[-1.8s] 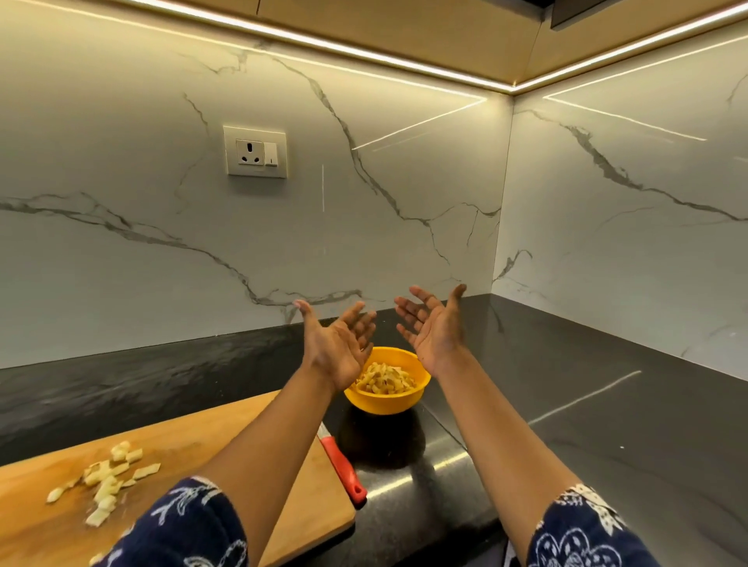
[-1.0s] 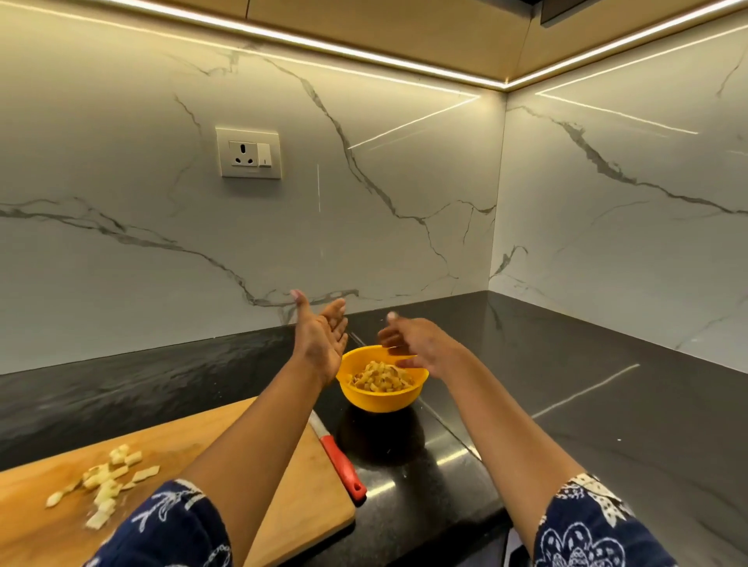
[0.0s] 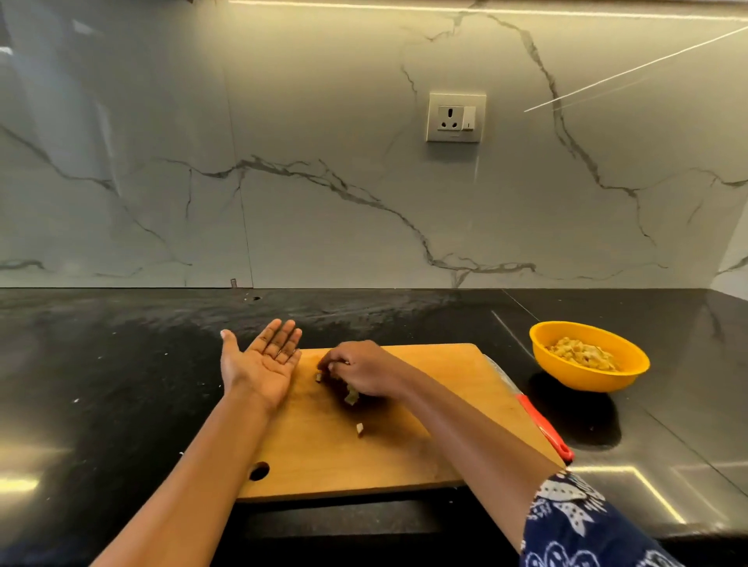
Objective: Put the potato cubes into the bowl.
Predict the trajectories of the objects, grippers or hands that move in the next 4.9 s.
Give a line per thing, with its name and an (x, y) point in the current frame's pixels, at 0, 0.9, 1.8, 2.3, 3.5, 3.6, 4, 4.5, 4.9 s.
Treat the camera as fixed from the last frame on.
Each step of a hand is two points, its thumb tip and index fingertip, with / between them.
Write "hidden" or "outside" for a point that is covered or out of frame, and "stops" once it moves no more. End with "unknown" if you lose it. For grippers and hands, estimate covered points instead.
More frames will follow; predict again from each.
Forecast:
handful of potato cubes: (341, 386) (358, 394) (312, 361) (273, 362) (320, 364) (327, 363) (330, 365) (265, 367) (274, 369)
left hand: (230, 327)/(285, 320) (266, 342)/(322, 324) (294, 345)/(319, 324) (252, 349)/(277, 322) (303, 350)/(331, 327) (314, 348)/(339, 327) (319, 351)/(342, 329) (244, 357)/(267, 327) (256, 358)/(279, 328)
right hand: (330, 362)/(320, 362) (358, 380)/(345, 373) (299, 322)/(293, 324) (347, 392)/(335, 390) (377, 350)/(367, 343) (354, 342)/(344, 334) (339, 322)/(330, 318) (385, 361)/(359, 358) (372, 387)/(366, 383)

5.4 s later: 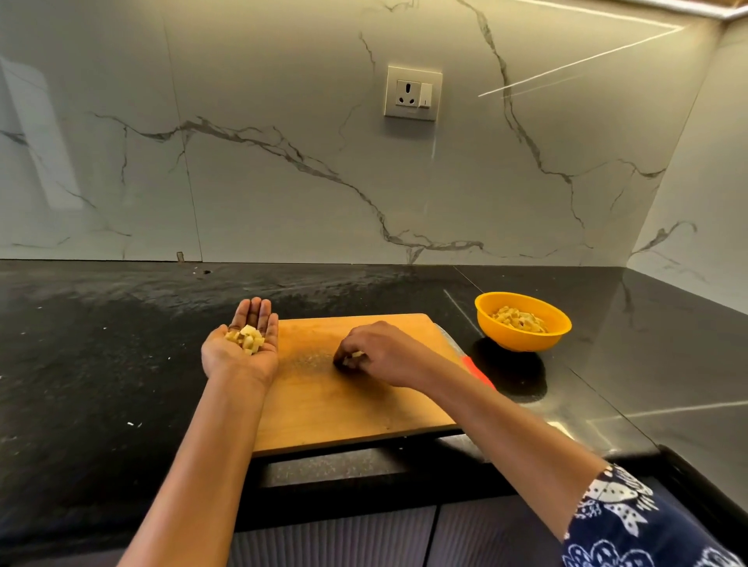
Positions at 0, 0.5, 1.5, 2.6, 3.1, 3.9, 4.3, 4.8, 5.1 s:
handful of potato cubes: (247, 339) (248, 340) (262, 331) (295, 329) (292, 331) (289, 333) (293, 333) (344, 316) (470, 267)
few small potato cubes: (354, 359) (361, 359) (373, 358) (373, 358) (373, 358) (378, 362) (380, 364) (487, 285) (526, 288)
left hand: (227, 325)/(254, 296) (232, 324)/(258, 298) (244, 318)/(271, 291) (279, 314)/(305, 291) (277, 315)/(303, 291) (272, 318)/(299, 292) (276, 318)/(303, 292) (330, 299)/(357, 278) (460, 243)/(487, 238)
right hand: (351, 358)/(335, 351) (340, 352)/(337, 349) (346, 359)/(342, 357) (406, 309)/(400, 305) (523, 272)/(515, 276) (363, 362)/(356, 351) (370, 362)/(363, 354) (488, 283)/(483, 278) (528, 285)/(520, 282)

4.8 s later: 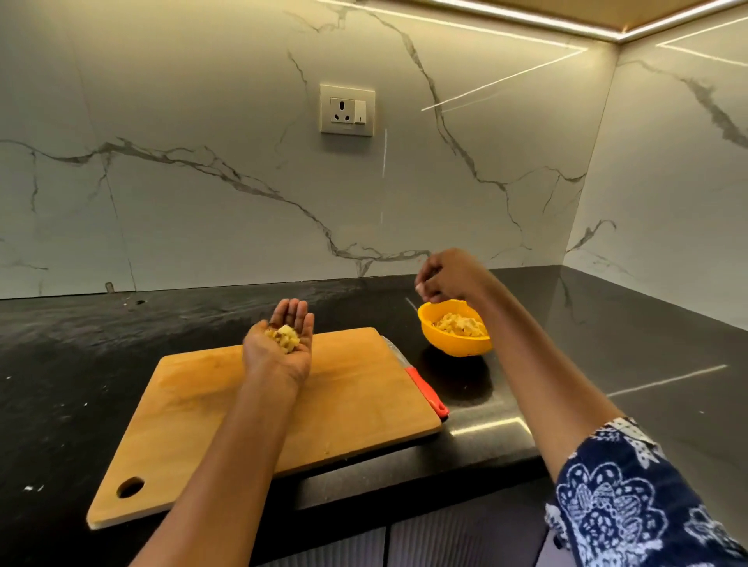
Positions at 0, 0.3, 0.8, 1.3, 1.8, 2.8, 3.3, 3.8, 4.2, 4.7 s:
yellow plastic bowl: (458, 329) (458, 329) (458, 329) (458, 329) (462, 327) (279, 357) stops
red-handled knife: (416, 378) (416, 378) (416, 378) (416, 378) (416, 378) (416, 378) (416, 378) (416, 378) (413, 371) (355, 370)
handful of potato cubes: (284, 338) (409, 278) (458, 324) (458, 324) hidden hidden hidden hidden hidden hidden
few small potato cubes: (425, 295) (464, 294) (483, 306) hidden hidden hidden hidden hidden hidden hidden
left hand: (267, 322)/(293, 298) (398, 255)/(422, 249) (414, 241)/(459, 258) (433, 293)/(445, 257) (422, 299)/(417, 305) (231, 324)/(243, 321) (221, 382)/(205, 355) (217, 384)/(215, 367) (221, 396)/(216, 370) (221, 396)/(215, 368)
right hand: (426, 292)/(420, 288) (466, 291)/(457, 289) (482, 295)/(477, 290) (485, 305)/(478, 293) (496, 303)/(483, 308) (327, 317)/(323, 314) (350, 363)/(357, 344) (410, 350)/(406, 341) (426, 369)/(423, 375) (354, 374)/(356, 370)

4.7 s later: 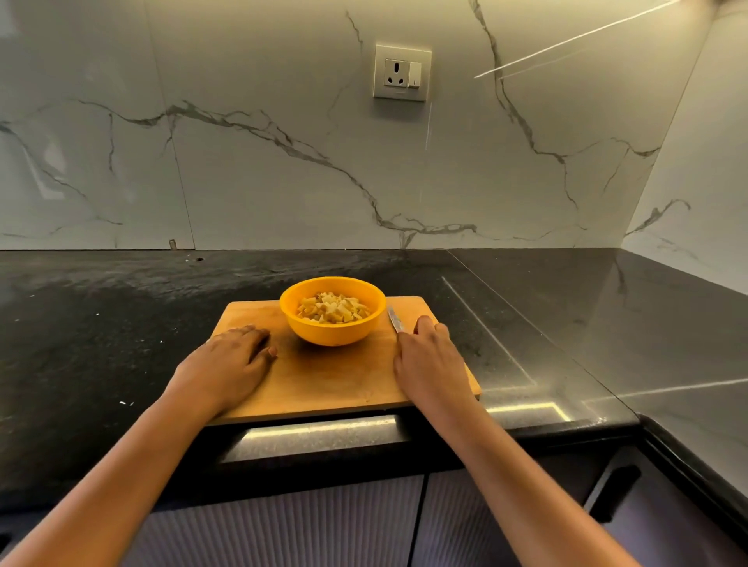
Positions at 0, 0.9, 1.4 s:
red-handled knife: (401, 332) (406, 347) (398, 345)
left hand: (276, 345)/(269, 320) (269, 324)/(274, 311) (275, 336)/(279, 319)

